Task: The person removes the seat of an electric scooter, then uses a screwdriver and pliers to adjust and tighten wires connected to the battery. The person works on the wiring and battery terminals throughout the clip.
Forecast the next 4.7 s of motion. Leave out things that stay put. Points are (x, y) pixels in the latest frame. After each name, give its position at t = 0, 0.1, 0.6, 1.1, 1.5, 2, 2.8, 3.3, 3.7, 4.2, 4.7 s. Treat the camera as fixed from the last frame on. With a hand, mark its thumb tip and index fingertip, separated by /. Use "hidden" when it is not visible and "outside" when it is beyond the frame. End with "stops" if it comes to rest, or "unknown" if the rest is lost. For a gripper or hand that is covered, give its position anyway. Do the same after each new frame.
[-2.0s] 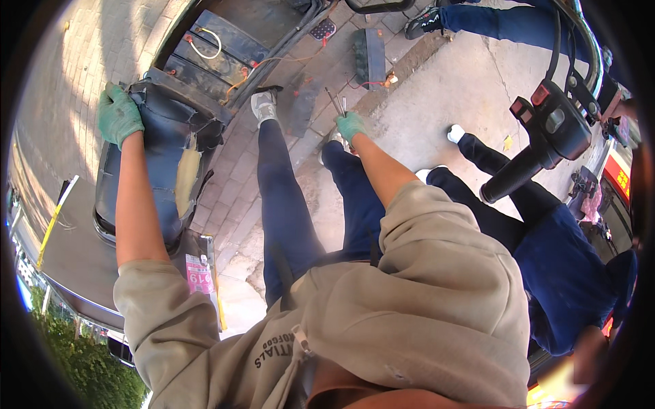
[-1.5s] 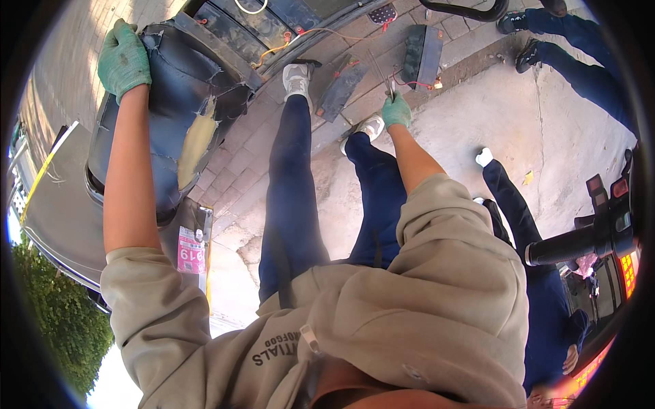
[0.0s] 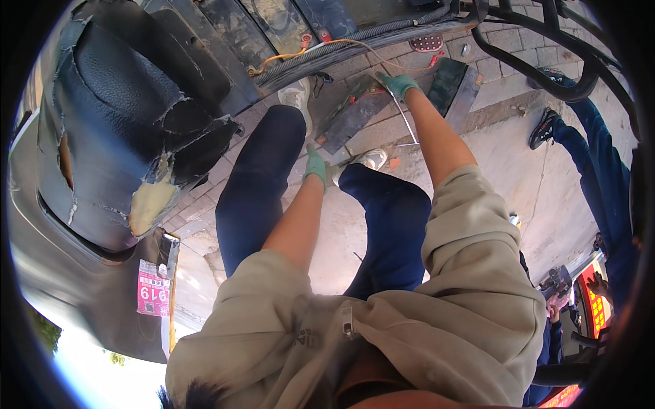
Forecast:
green and gray A+ battery: (353, 112) (355, 113) (362, 121) (358, 124) (361, 120) (380, 147) (418, 118) outside outside outside outside
red-handled screwdriver: (401, 97) (402, 99) (406, 108) (409, 116) (410, 130) (429, 178) (413, 246) (413, 92) (388, 77) (355, 75) (354, 71)
metal T-handle socket wrench: (406, 123) (406, 123) (407, 126) (404, 108) stops
left hand: (307, 145)/(328, 161) (307, 141)/(332, 158) (306, 132)/(329, 137) (313, 120)/(324, 127) (318, 119)/(326, 126) (331, 137)/(344, 140) (395, 14)/(356, 45) outside outside outside outside
right hand: (374, 76)/(389, 85) (367, 74)/(383, 86) (371, 84)/(377, 89) (385, 84)/(382, 97) (393, 98)/(391, 107) (428, 139)/(417, 146) (471, 206)/(440, 184) (460, 40)/(429, 33) (437, 35)/(409, 27) (400, 33)/(371, 34) (399, 29)/(375, 31)

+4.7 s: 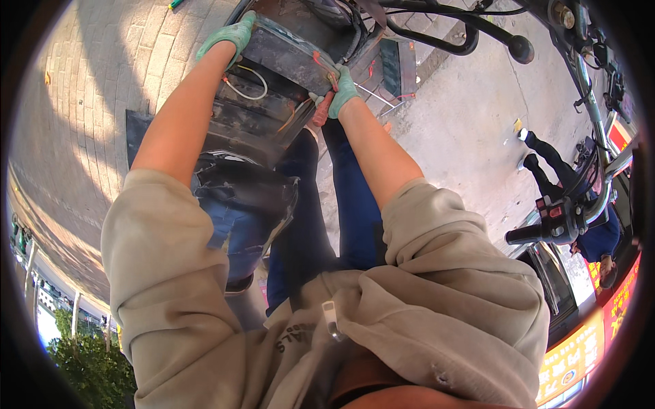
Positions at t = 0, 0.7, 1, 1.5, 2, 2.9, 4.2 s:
green and gray A+ battery: (290, 57) (287, 41) (287, 41) (287, 41) (291, 38) stops
red-handled screwdriver: (326, 104) (336, 112) (342, 114) (332, 45) (329, 29) (326, 39) (333, 31)
left hand: (249, 15)/(240, 33) (233, 40)/(248, 52) (199, 38)/(219, 46) (159, 59)/(175, 55) (155, 63)/(170, 59) (179, 46)/(195, 46) (107, 120)/(111, 113)
right hand: (337, 62)/(324, 70) (324, 94)/(322, 101) (329, 104)/(327, 106) (327, 51)/(321, 46) (318, 33)/(317, 27) (305, 29)/(313, 32) (313, 29)/(319, 32)

